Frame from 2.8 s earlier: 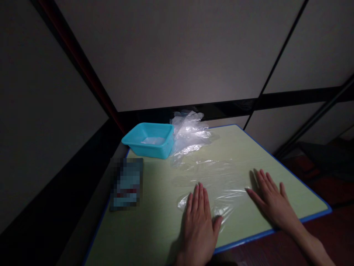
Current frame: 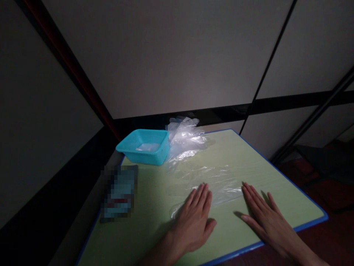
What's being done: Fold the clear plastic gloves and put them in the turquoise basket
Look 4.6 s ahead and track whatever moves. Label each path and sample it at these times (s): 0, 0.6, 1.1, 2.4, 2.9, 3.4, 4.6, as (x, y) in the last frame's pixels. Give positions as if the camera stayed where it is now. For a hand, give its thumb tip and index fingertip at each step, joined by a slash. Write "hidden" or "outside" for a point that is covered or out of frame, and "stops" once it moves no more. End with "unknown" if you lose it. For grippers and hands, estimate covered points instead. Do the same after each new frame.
clear plastic glove: (211, 188) (208, 189) (206, 193) (203, 194) stops
left hand: (214, 222)/(214, 194) (194, 226)/(198, 195) (190, 213)/(194, 187) (184, 169)/(189, 168) (187, 190)/(192, 190) (190, 190)/(195, 181) (180, 183)/(185, 166)
right hand: (241, 217)/(243, 190) (225, 235)/(222, 199) (226, 228)/(224, 195) (222, 191)/(221, 174) (211, 189)/(207, 176) (199, 193)/(195, 177) (223, 197)/(214, 180)

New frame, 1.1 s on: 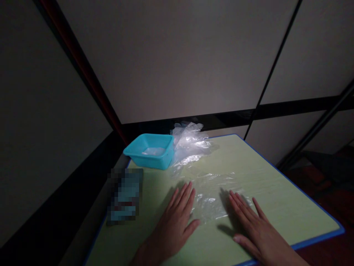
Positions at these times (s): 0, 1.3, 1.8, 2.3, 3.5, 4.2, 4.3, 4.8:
clear plastic glove: (211, 198) (208, 199) (207, 200) (207, 200) (207, 200) (213, 201) (213, 202) (213, 205)
left hand: (195, 218)/(199, 192) (189, 173)/(193, 172) (191, 194)/(196, 195) (195, 194)/(199, 185) (185, 187)/(190, 170) (197, 183)/(201, 171) (200, 181)/(205, 170) (223, 243)/(231, 224)
right hand: (232, 235)/(230, 201) (228, 197)/(226, 179) (216, 194)/(212, 181) (204, 198)/(199, 182) (229, 203)/(219, 185) (239, 248)/(223, 213) (235, 254)/(219, 217) (235, 199)/(223, 182)

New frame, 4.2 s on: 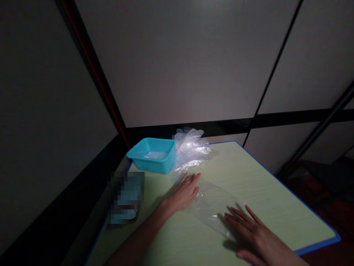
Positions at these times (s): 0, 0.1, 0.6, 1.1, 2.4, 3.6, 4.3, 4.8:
clear plastic glove: (213, 206) (214, 207) (214, 209) (210, 215) (211, 219) (209, 216) (208, 192) (207, 189)
left hand: (198, 188)/(202, 177) (201, 186)/(205, 176) (224, 248)/(231, 229) outside/(228, 251) (200, 186)/(212, 190) (197, 183)/(209, 191) (199, 186)/(209, 187) (198, 180)/(208, 183)
right hand: (239, 254)/(224, 218) (235, 261)/(220, 222) (235, 204)/(224, 187) (222, 192)/(214, 182) (219, 187)/(224, 205) (237, 242)/(227, 243) (225, 179)/(227, 184) (221, 190)/(222, 185)

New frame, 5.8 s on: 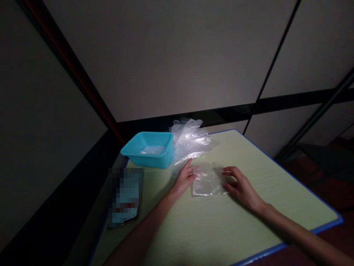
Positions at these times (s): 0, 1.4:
left hand: (199, 175)/(193, 158) (218, 214)/(220, 189)
right hand: (226, 183)/(223, 173) (230, 193)/(221, 176)

